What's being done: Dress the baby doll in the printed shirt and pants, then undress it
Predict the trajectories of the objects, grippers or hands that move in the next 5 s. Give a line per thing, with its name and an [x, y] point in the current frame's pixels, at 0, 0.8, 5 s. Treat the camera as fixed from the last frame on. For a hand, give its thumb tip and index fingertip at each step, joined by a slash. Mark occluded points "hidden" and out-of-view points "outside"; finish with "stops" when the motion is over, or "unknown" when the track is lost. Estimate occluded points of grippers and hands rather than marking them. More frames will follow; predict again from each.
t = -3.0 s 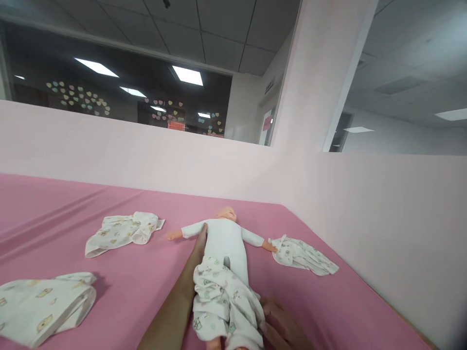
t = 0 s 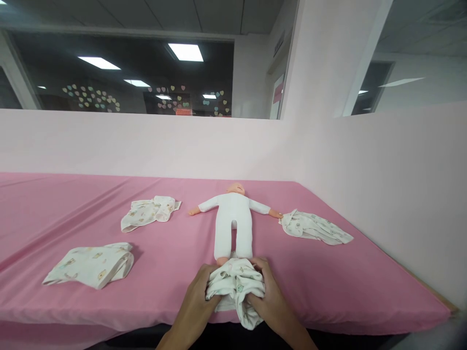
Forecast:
leaf-print baby pants: [236, 286] [236, 287] [171, 253]
left hand: [224, 283]/[225, 275] [226, 282]/[226, 274] [177, 237]/[160, 225]
right hand: [250, 290]/[246, 261] [251, 290]/[244, 262] [244, 302]/[224, 313]

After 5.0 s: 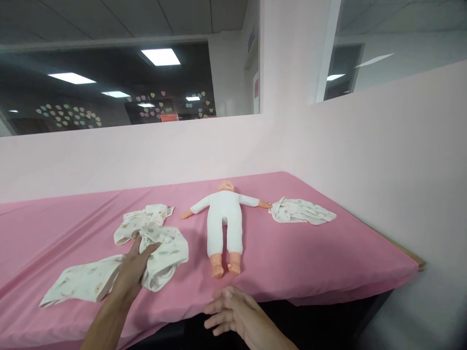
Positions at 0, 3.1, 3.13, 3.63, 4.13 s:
leaf-print baby pants: [163, 255] hidden hidden hidden [323, 233]
bear-print baby shirt: [142, 221] [141, 222] [140, 222] [152, 204] [172, 248]
left hand: [166, 239]/[150, 231] [164, 216]/[162, 214] [163, 216]/[161, 213] [166, 184]/[166, 189] [155, 221]/[158, 228]

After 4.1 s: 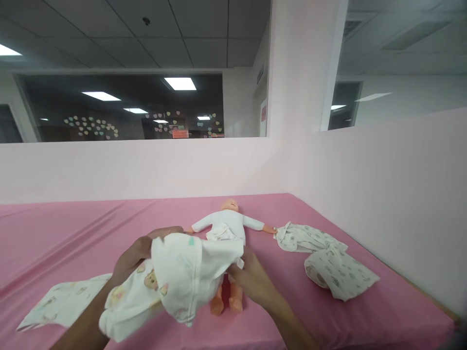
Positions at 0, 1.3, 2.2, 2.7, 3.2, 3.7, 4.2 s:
bear-print baby shirt: [175, 277] [197, 344] [188, 342] outside [117, 342] outside outside
left hand: [163, 246]/[165, 253] [194, 293]/[188, 293] [154, 291]/[149, 310] unknown
right hand: [224, 255]/[220, 252] [228, 300]/[230, 314] [265, 281]/[275, 301] [287, 334]/[266, 325] [207, 312]/[206, 293] [173, 341]/[165, 335] outside

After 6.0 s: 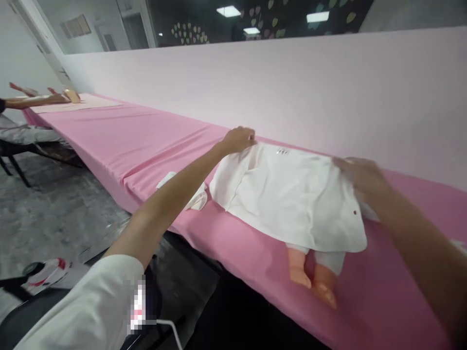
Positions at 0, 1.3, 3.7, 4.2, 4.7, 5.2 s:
baby doll in white bodysuit: [315, 259] hidden [330, 215] [336, 211] [337, 209] [330, 217]
bear-print baby shirt: [288, 194] hidden [275, 205] [270, 203] [272, 199] [277, 199]

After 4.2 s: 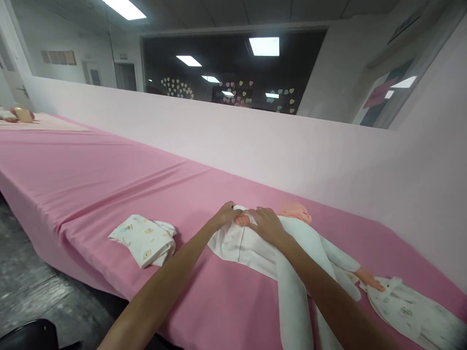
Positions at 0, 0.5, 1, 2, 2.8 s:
baby doll in white bodysuit: [304, 255] [304, 251] [300, 261] [307, 265] [294, 267]
bear-print baby shirt: [244, 247] [246, 243] [251, 246] [265, 252] [265, 236]
left hand: [240, 210]/[236, 211] [238, 203]/[237, 201] [284, 244]/[289, 231] [292, 252]/[297, 245] [332, 255]/[337, 251]
right hand: [249, 222]/[248, 214] [252, 223]/[254, 216] [265, 214]/[261, 212] [327, 243]/[326, 249] [358, 300]/[365, 317]

